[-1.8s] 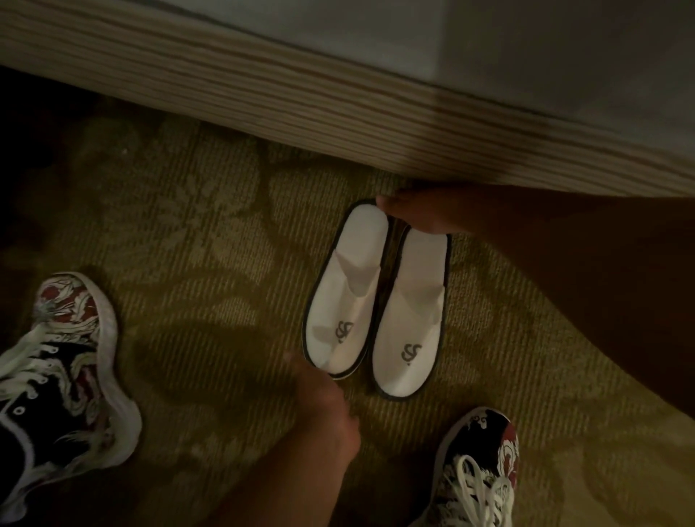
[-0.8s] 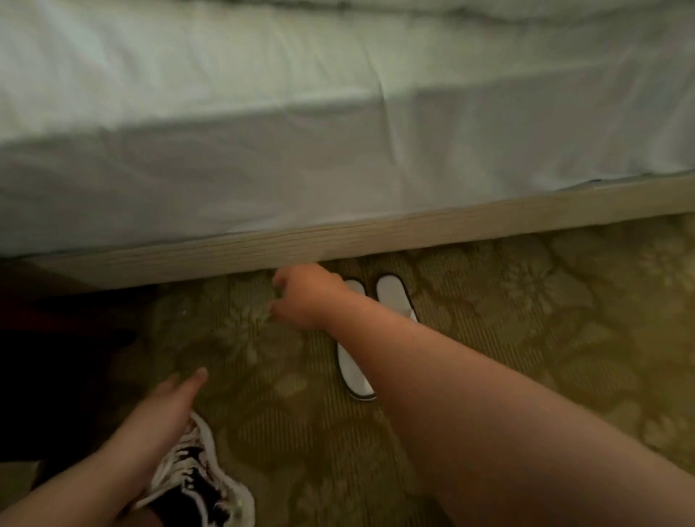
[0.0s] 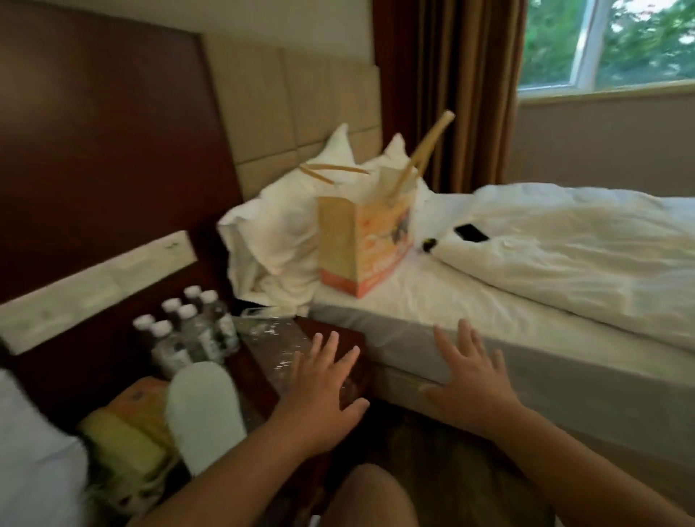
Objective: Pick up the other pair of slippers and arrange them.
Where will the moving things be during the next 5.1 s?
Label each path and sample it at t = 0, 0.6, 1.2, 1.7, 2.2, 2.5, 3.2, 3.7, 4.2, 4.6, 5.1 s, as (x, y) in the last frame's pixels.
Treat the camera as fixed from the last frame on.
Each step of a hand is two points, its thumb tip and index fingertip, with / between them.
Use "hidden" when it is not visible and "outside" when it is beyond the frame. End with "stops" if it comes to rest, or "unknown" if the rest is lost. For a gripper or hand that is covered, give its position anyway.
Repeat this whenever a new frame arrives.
white slipper with grey flower logo: hidden hidden (173, 433) (178, 431) (180, 400) (189, 377) (204, 337) (192, 322) (186, 332) (179, 332) (185, 339)
white slipper with grey flower logo: (206, 418) (206, 418) (211, 432) (229, 414) (241, 367) (226, 370) (252, 338) (233, 335) (232, 333) (221, 334) (249, 325)
left hand: (367, 395)/(355, 340) (204, 465)/(179, 414) (202, 466)/(200, 448) (195, 473)/(158, 445) (165, 441)/(154, 427) (186, 404)/(178, 390) (218, 356)/(211, 327) (206, 341)/(221, 302) (188, 328)/(203, 280) (189, 346)/(216, 337) (213, 383)/(235, 363)
right hand: (421, 383)/(436, 320) (240, 424)/(258, 357) (209, 447)/(256, 415) (226, 443)/(230, 424) (236, 410)/(247, 384) (200, 417)/(207, 387) (258, 332)/(211, 350) (228, 323)/(200, 318) (231, 312)/(197, 308) (223, 317)/(190, 288) (244, 357)/(236, 335)

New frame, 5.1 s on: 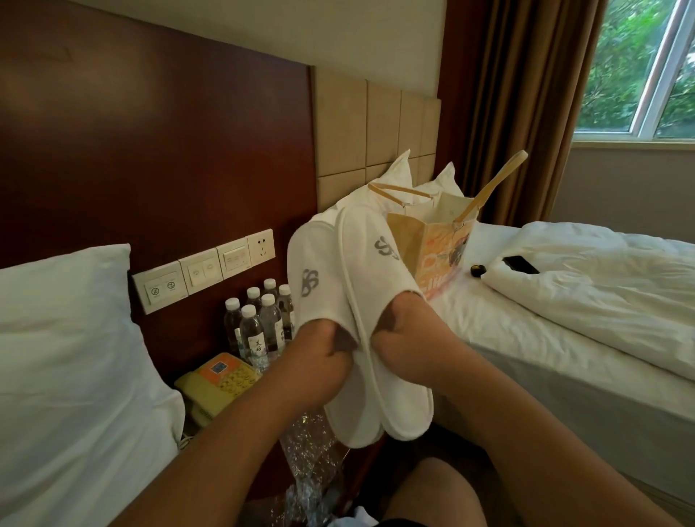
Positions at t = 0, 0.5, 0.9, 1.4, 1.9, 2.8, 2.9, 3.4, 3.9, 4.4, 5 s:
white slipper with grey flower logo: (326, 315) (318, 304) (322, 305) (326, 305) (326, 302) (391, 376) (399, 386) (419, 404) (490, 416) outside outside
white slipper with grey flower logo: (381, 310) (404, 302) (402, 305) (405, 306) (406, 298) (417, 298) (413, 298) (429, 304) (512, 315) outside outside
left hand: (348, 352)/(360, 340) (337, 352)/(325, 340) (354, 360)/(327, 328) (352, 361)/(331, 336) (361, 351)/(343, 338) (320, 287)/(314, 283) (319, 286)/(326, 294) (309, 299)/(335, 317) (380, 287)/(399, 312) (541, 270)/(541, 286) (686, 225)/(678, 244)
right hand: (377, 335)/(364, 317) (390, 340)/(390, 330) (388, 338)/(382, 323) (392, 343)/(389, 328) (386, 337)/(384, 320) (434, 344)/(412, 345) (431, 345)/(405, 340) (440, 355)/(434, 350) (520, 369)/(532, 366) outside outside

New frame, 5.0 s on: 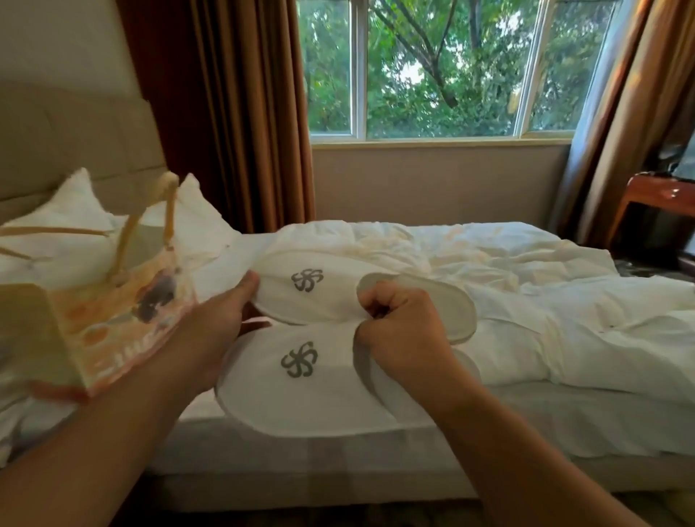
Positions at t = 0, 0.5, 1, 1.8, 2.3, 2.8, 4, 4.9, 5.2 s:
white slipper with grey flower logo: (337, 378) (449, 188) outside outside outside outside outside outside outside
white slipper with grey flower logo: (358, 293) (471, 124) outside outside hidden outside outside outside outside
left hand: (256, 269)/(271, 283) (370, 121)/(382, 149) outside outside outside outside outside outside outside
right hand: (363, 339)/(353, 330) (477, 133)/(469, 123) outside outside unknown

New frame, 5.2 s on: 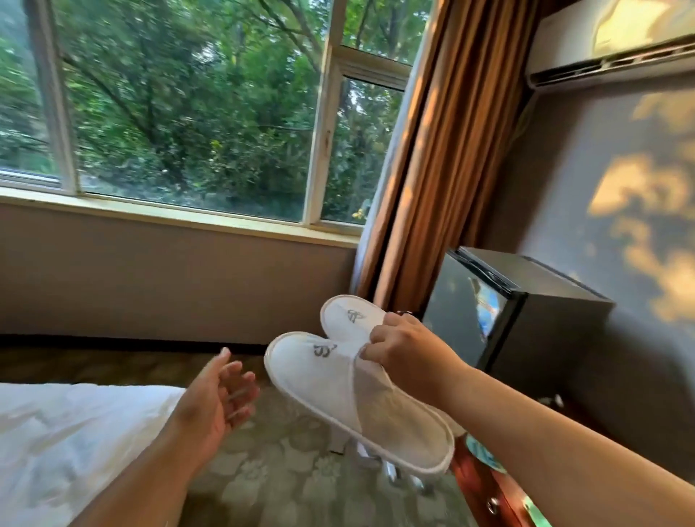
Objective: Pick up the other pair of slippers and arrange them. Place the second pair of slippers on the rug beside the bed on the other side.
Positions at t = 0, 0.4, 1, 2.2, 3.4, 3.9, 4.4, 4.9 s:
white slipper with grey flower logo: (353, 400) (290, 304) (279, 243) (220, 219) (100, 264) (74, 289) (70, 335) (68, 395)
white slipper with grey flower logo: (367, 329) (323, 350) (294, 286) (230, 245) (130, 282) (106, 309) (105, 354) (98, 410)
left hand: (232, 350)/(248, 367) (266, 291)/(281, 311) (249, 233)/(253, 240) (196, 216)/(195, 222) (85, 268)/(70, 277) (58, 304)/(44, 311) (65, 354)/(50, 366) (56, 410)/(57, 421)
right hand: (384, 354)/(370, 367) (332, 287)/(328, 294) (301, 246)/(297, 251) (229, 218)/(224, 222) (119, 258)/(116, 264) (88, 285)/(89, 290) (83, 332)/(85, 336) (80, 393)/(81, 397)

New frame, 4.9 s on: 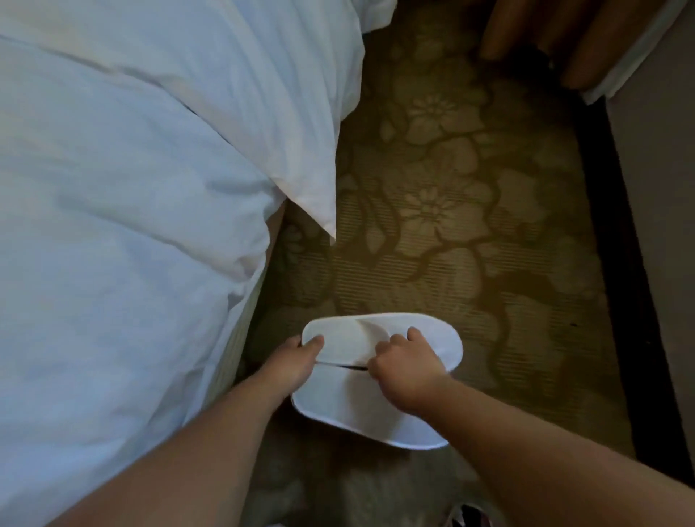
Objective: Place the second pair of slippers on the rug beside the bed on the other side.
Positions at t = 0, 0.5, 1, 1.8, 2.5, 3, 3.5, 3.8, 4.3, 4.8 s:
white slipper with grey flower logo: (380, 338) (369, 354) (367, 357) (340, 313) (338, 305) stops
white slipper with grey flower logo: (369, 406) (359, 408) (362, 406) (362, 406) (362, 406) (362, 406) (362, 406) (355, 394) (330, 355) (333, 350)
left hand: (322, 336)/(317, 342) (332, 319)/(315, 321) (327, 310)/(298, 324) (282, 266)/(276, 284) (274, 256)/(276, 269) (282, 269)/(282, 291) (323, 337)/(300, 364) (317, 330)/(297, 363) (282, 298)/(263, 314) (284, 292)/(270, 313)
right hand: (382, 368)/(377, 369) (362, 373)/(350, 359) (425, 326)/(428, 340) (400, 286)/(403, 307) (400, 271)/(401, 290) (402, 291)/(408, 305) (409, 366)/(427, 400) (401, 348)/(417, 380) (378, 314)/(388, 329) (388, 308)/(390, 322)

